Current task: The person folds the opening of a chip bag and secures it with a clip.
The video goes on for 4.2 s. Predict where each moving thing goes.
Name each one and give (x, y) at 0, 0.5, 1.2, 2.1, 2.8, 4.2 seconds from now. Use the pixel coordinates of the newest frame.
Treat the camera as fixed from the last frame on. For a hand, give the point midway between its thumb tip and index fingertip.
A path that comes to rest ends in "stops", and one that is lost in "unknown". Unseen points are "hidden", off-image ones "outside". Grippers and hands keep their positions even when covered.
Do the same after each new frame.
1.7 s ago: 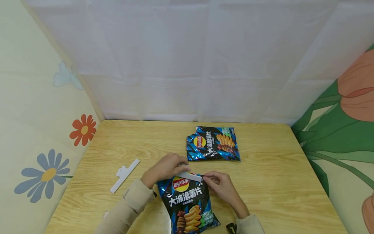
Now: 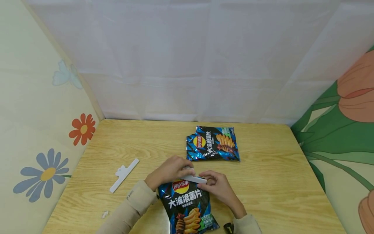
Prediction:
blue and black chip bag: (187, 205) (187, 204) (189, 202) (190, 200) (192, 197) (188, 192)
white bag clip: (188, 177) (189, 177) (191, 175) (193, 173) (195, 171) (193, 166)
left hand: (200, 173) (200, 172) (181, 161) (174, 177) (183, 191) (180, 182)
right hand: (204, 182) (204, 182) (208, 182) (210, 181) (212, 179) (213, 172)

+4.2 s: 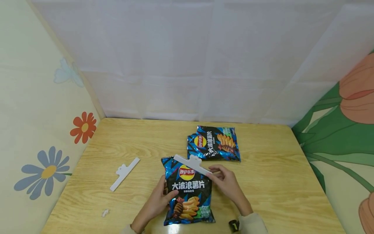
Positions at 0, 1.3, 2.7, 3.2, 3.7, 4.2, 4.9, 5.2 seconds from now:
blue and black chip bag: (188, 191) (172, 168) (162, 142) (159, 139) stops
white bag clip: (193, 165) (177, 144) (164, 122) (162, 120) stops
left hand: (180, 181) (165, 161) (153, 135) (151, 131) (151, 129) (149, 132) (153, 137) (161, 140)
right hand: (214, 171) (231, 158) (239, 149) stops

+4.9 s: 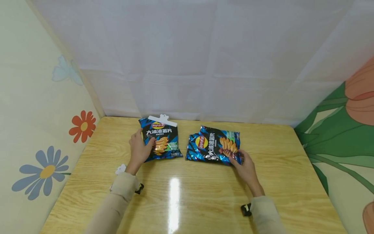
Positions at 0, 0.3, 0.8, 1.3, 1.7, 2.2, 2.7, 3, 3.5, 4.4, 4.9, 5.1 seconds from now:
blue and black chip bag: (214, 146) (214, 146) (214, 145) (214, 146) (214, 150) (214, 155) (214, 156) (212, 157) (211, 162) (208, 167) (206, 171) (206, 171)
left hand: (152, 134) (160, 138) (168, 143) (176, 148) (181, 152) (188, 156) (191, 155) (192, 155) (190, 156) (186, 156) stops
right hand: (241, 154) (242, 154) (242, 155) (242, 155) (242, 159) (241, 165) (241, 168) (240, 169) (238, 172) (242, 162) (236, 162) (235, 162)

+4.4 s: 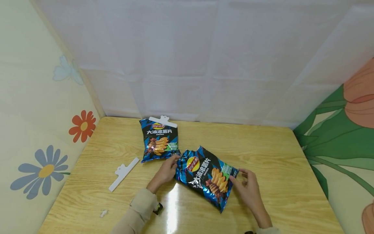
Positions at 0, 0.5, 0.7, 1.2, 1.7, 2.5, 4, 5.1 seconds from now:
blue and black chip bag: (206, 175) (204, 179) (204, 179) (202, 183) (200, 187) (195, 192) (191, 199) (190, 200)
left hand: (184, 162) (184, 163) (184, 163) (183, 163) (181, 162) (183, 161) (189, 164) (194, 168)
right hand: (242, 173) (235, 172) (235, 173) (233, 176) (229, 184) (223, 197) (210, 181) (211, 182)

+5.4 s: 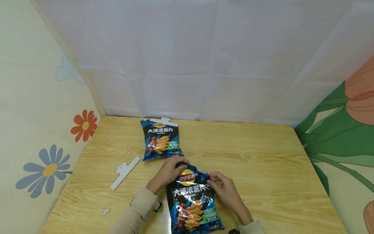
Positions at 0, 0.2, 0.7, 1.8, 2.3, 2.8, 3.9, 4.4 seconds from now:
left hand: (195, 166) (194, 167) (191, 169) (193, 163) (192, 167) (192, 168) (188, 163) (175, 162)
right hand: (213, 180) (213, 181) (214, 185) (210, 183) (210, 183) (206, 179) (207, 181) (209, 181)

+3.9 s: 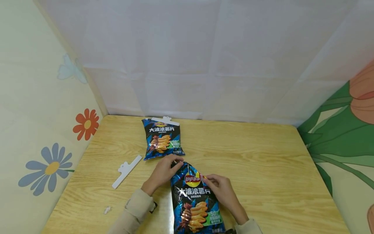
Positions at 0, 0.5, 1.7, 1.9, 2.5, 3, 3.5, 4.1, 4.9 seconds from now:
left hand: (189, 163) (177, 162) (146, 159) (143, 159) (131, 162) (131, 165) stops

